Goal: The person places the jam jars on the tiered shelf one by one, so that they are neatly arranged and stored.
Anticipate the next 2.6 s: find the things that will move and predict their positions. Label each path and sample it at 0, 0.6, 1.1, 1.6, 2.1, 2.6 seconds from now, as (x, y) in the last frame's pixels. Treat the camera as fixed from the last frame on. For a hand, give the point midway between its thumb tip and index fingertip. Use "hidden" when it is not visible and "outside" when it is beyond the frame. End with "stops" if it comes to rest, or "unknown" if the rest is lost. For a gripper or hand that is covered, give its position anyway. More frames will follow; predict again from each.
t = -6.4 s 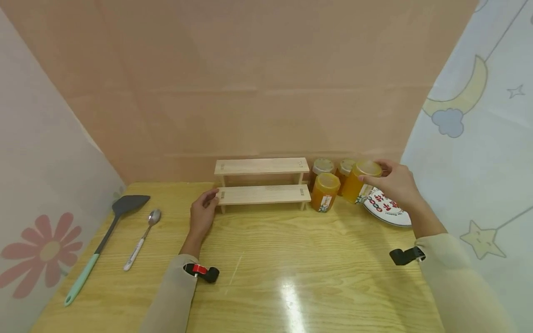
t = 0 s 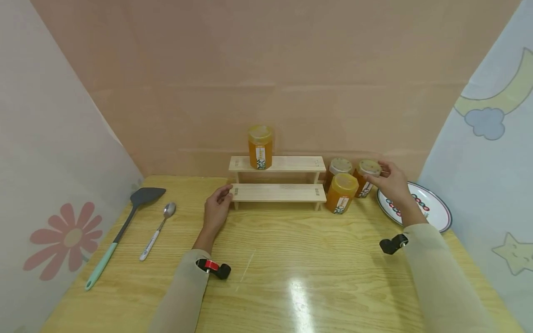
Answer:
dark amber jam jar with pale lid: (366, 178) (367, 178) (368, 180) (374, 173) (378, 166) (379, 161)
right hand: (378, 166) (376, 167) (377, 169) (384, 161) (389, 154) (390, 148)

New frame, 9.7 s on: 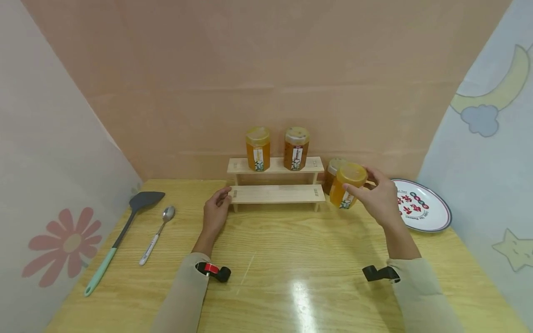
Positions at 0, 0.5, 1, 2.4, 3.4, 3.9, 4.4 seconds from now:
orange jam jar with yellow lid: (347, 186) (329, 187) (310, 185) (275, 184) (267, 182) (261, 180) (259, 180)
right hand: (359, 176) (336, 177) (315, 176) (279, 174) (277, 175) (270, 173) (268, 172)

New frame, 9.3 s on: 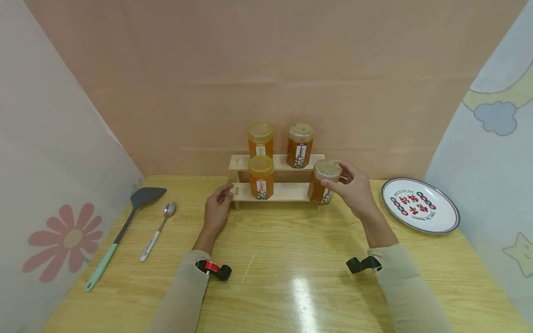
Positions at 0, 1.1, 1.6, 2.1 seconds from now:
brown jam jar with pale lid: (324, 182) (316, 182) (307, 180) (300, 177)
right hand: (333, 170) (333, 174) (322, 174) (314, 172)

